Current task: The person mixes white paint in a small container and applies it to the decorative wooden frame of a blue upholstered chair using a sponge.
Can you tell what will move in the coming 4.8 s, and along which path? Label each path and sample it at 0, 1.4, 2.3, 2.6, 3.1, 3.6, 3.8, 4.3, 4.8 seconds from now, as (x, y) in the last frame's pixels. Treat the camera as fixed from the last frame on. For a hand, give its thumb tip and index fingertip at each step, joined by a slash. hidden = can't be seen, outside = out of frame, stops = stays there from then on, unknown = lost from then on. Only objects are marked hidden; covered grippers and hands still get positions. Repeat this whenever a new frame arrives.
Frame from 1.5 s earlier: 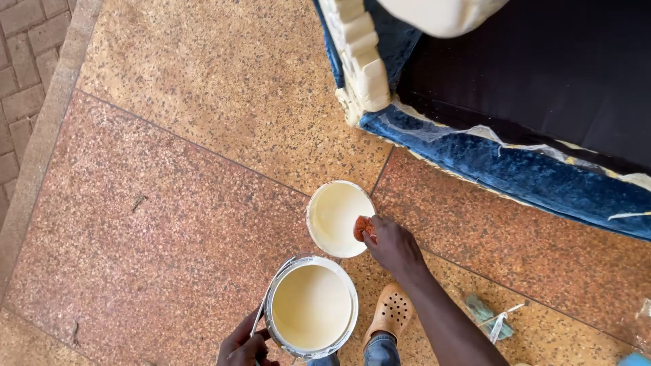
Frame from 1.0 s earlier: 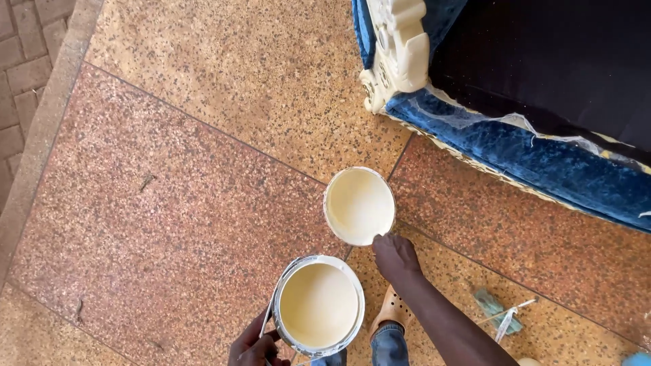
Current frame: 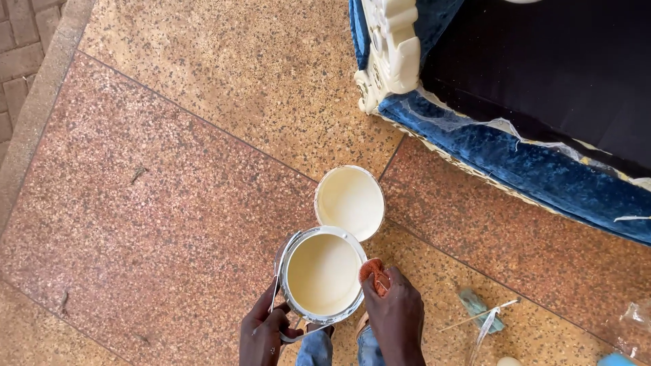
metal paint can: (320, 274) (319, 280) (309, 284) (307, 280) (311, 284) (317, 297) (332, 302) outside outside
orange cloth-wrapped sponge: (374, 278) (361, 219) (375, 257) (391, 257) (359, 259) (307, 250) (366, 280) outside outside
left hand: (282, 318)/(278, 281) (281, 318)/(281, 282) (270, 328)/(273, 289) (269, 324)/(269, 288) (279, 324)/(278, 287) (290, 329)/(293, 288) (292, 330)/(297, 290) outside outside
right hand: (367, 282)/(383, 283) (358, 221)/(368, 227) (375, 262)/(375, 260) (389, 261)/(397, 261) (349, 263)/(367, 264) (302, 259)/(315, 251) (363, 285)/(359, 282) outside outside

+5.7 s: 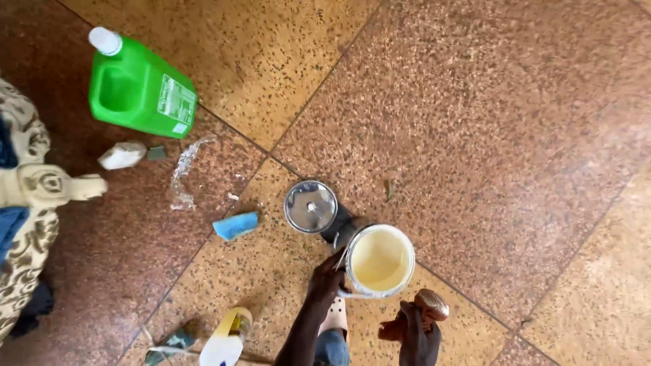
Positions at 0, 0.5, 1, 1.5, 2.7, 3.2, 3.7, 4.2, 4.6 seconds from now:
metal paint can: (375, 258) (361, 203) stops
orange cloth-wrapped sponge: (422, 311) (354, 244) (358, 249) (371, 269) (376, 239) (362, 246) (333, 252) (339, 270) (328, 268)
round metal can lid: (310, 206) (310, 206) (308, 194) (306, 231) (400, 274) stops
light blue sponge: (235, 226) (235, 226) (235, 226) (235, 226) (235, 226) (235, 226) (311, 168) (323, 241) (311, 199)
left hand: (343, 276)/(346, 249) (294, 209)/(292, 211) (286, 170)/(293, 172) (287, 210)/(287, 201) (320, 228)/(311, 231) (301, 239)/(291, 219) (304, 175)/(312, 166) (309, 246)/(325, 243) (303, 211)/(314, 203)
right hand: (409, 306)/(403, 310) (341, 243)/(338, 249) (345, 250)/(348, 247) (358, 269)/(365, 266) (365, 236)/(354, 240) (349, 246)/(337, 251) (320, 253)/(315, 251) (325, 270)/(322, 270) (315, 270)/(311, 268)

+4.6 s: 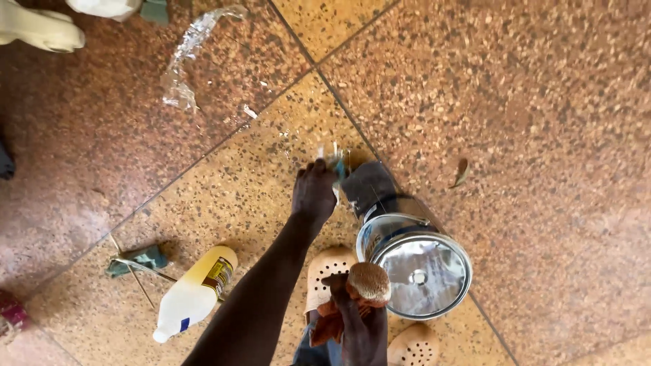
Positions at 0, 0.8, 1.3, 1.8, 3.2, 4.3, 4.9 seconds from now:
orange cloth-wrapped sponge: (361, 292) outside outside outside outside outside outside
light blue sponge: (337, 167) (352, 293) (352, 293) (352, 293) hidden hidden hidden
paint-coated wooden stirring stick: (175, 282) (175, 282) (175, 282) (196, 318) outside outside outside
left hand: (320, 183)/(340, 174) outside/(302, 362) outside (212, 315)/(211, 314) outside outside outside
right hand: (340, 290)/(330, 283) outside outside outside outside outside outside

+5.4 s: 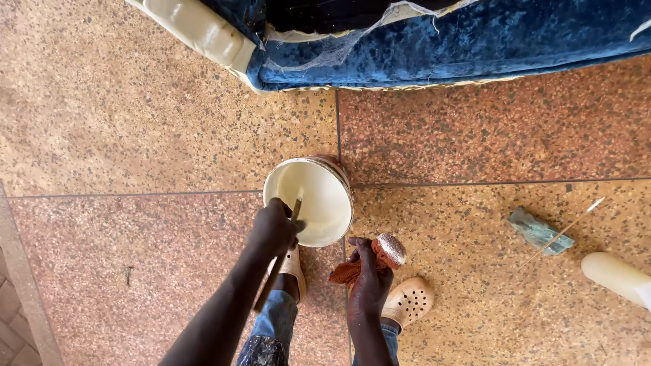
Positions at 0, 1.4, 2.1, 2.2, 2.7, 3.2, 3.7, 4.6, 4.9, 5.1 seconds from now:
orange cloth-wrapped sponge: (380, 255) (364, 257) (364, 261) (365, 262) (356, 266) (355, 265) (356, 259) (353, 261) stops
paint-coated wooden stirring stick: (282, 249) (254, 234) (308, 231) (295, 217) (256, 256) (308, 231) (260, 254) (262, 252) (265, 255) (298, 213)
left hand: (304, 224)/(289, 217) (285, 204)/(278, 205) (311, 234)/(314, 239) (296, 222)/(297, 218) (281, 221)/(282, 223) (316, 230)/(314, 238) (282, 223)/(284, 222) (285, 220)/(286, 218) (285, 225)/(287, 222) (297, 220)/(298, 212)
right hand: (363, 242)/(355, 240) (348, 250)/(335, 256) (341, 252)/(332, 269) (345, 253)/(331, 259) (338, 261)/(325, 273) (336, 259)/(325, 281) (337, 256)/(331, 261) (333, 260)/(330, 264) stops

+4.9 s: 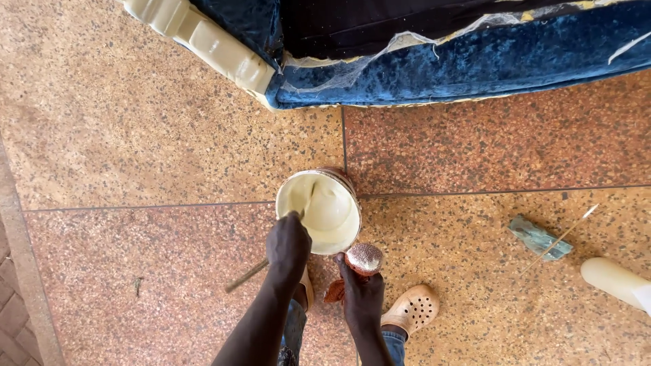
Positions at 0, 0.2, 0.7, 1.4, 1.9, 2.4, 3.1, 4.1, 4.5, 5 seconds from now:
paint-coated wooden stirring stick: (275, 254) (308, 215) (315, 233) (296, 240) (282, 247) (287, 229) (284, 245) (291, 254) (278, 278) (290, 248)
left hand: (295, 225)/(297, 223) (307, 222)/(308, 214) (321, 235)/(320, 244) (302, 234)/(302, 227) (306, 236)/(309, 217) (294, 222)/(295, 216) (299, 232)/(298, 229) (280, 278)/(283, 266) (265, 300)/(266, 312) (279, 262)/(277, 266)
right hand: (341, 262)/(337, 262) (342, 263)/(338, 260) (339, 262)/(334, 259) (340, 263)/(335, 263) (341, 268)/(334, 270) (344, 270)/(337, 278) (344, 263)/(339, 269) (335, 261)/(329, 263) (342, 264)/(341, 269) (343, 262)/(339, 270)

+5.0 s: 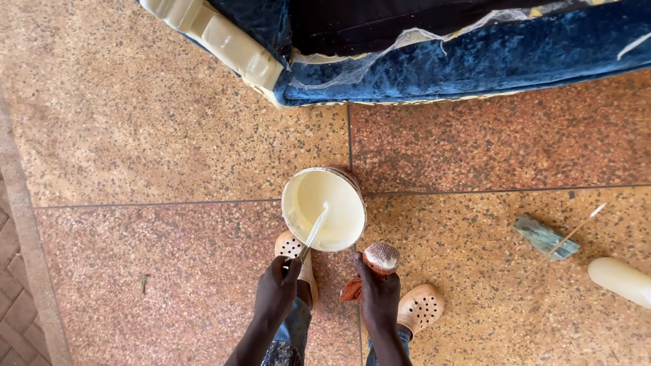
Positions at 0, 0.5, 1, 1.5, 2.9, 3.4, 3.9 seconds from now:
orange cloth-wrapped sponge: (377, 261) (343, 265) (330, 257) (346, 244) (343, 238) (360, 242) (383, 267)
paint-coated wooden stirring stick: (306, 247) (288, 264) (318, 247) (297, 272) (318, 261) (319, 257) (295, 286)
left hand: (296, 261)/(294, 265) (278, 285)/(282, 297) (304, 275)/(309, 257) (281, 302)/(284, 290) (309, 282)/(315, 296) (310, 278)/(309, 286) (279, 306)/(278, 310)
right hand: (360, 259)/(356, 267) (325, 270)/(334, 265) (340, 253)/(332, 260) (354, 240)/(349, 256) (349, 236)/(345, 252) (369, 240)/(360, 253) (393, 270)/(374, 273)

